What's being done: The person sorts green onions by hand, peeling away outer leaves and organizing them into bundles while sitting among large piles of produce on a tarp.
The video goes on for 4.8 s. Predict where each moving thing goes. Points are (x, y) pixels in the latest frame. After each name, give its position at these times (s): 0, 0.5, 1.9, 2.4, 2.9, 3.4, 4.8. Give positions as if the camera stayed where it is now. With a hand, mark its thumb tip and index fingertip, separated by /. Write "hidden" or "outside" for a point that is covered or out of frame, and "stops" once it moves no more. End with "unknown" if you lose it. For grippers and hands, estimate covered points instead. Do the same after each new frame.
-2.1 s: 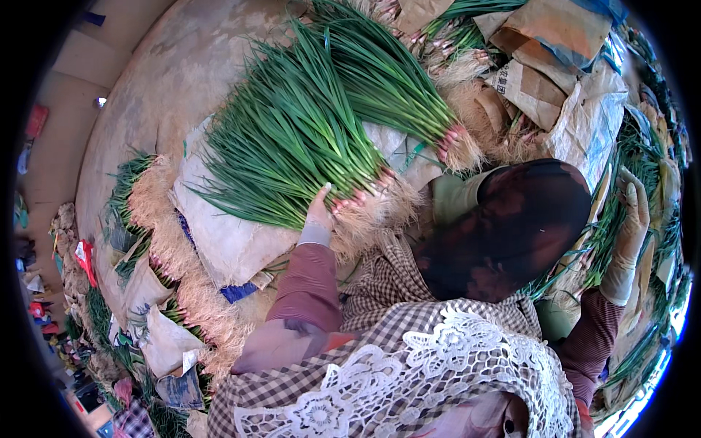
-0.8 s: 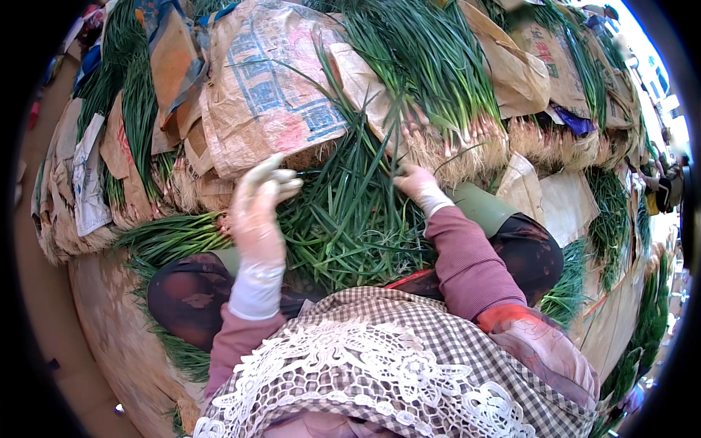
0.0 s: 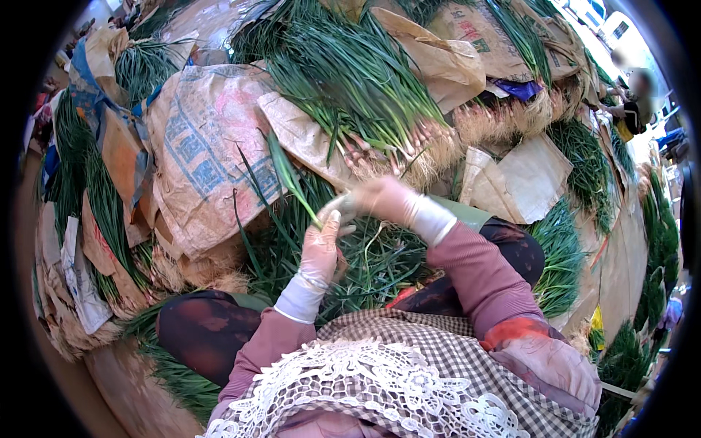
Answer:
small bunch of green onions: (298, 192) (279, 187) (280, 193) stops
green onion stalk: hidden hidden hidden (369, 95) (357, 88) (317, 126) hidden
left hand: (334, 211)/(344, 199) (313, 198)/(332, 195) (305, 200)/(322, 199) stops
right hand: (351, 201)/(353, 198) (351, 177)/(355, 177) (387, 114)/(382, 106) (374, 110)/(370, 114) (364, 114)/(361, 116) (329, 157)/(326, 132) (357, 173)/(353, 175)

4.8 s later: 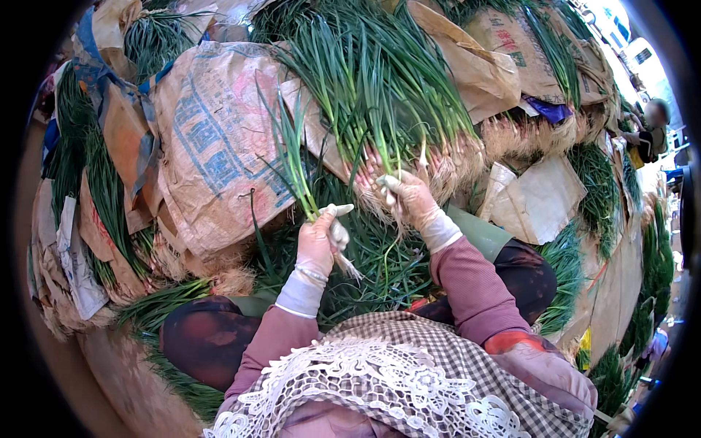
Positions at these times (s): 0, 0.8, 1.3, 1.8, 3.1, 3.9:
small bunch of green onions: (306, 197) (325, 213) (335, 214) (331, 208) (274, 196) (320, 188)
green onion stalk: (384, 155) (343, 185) (354, 180) (351, 180) hidden hidden
left hand: (330, 208)/(348, 209) (335, 215)/(355, 216) (349, 221)/(359, 230) (341, 212)/(356, 216) (304, 203)/(312, 160) (351, 212)/(364, 215)
right hand: (386, 179)/(381, 181) (359, 176)/(345, 186) (352, 186)/(366, 171) (391, 180)/(378, 178) (365, 305)/(361, 294) (450, 129)/(451, 130)

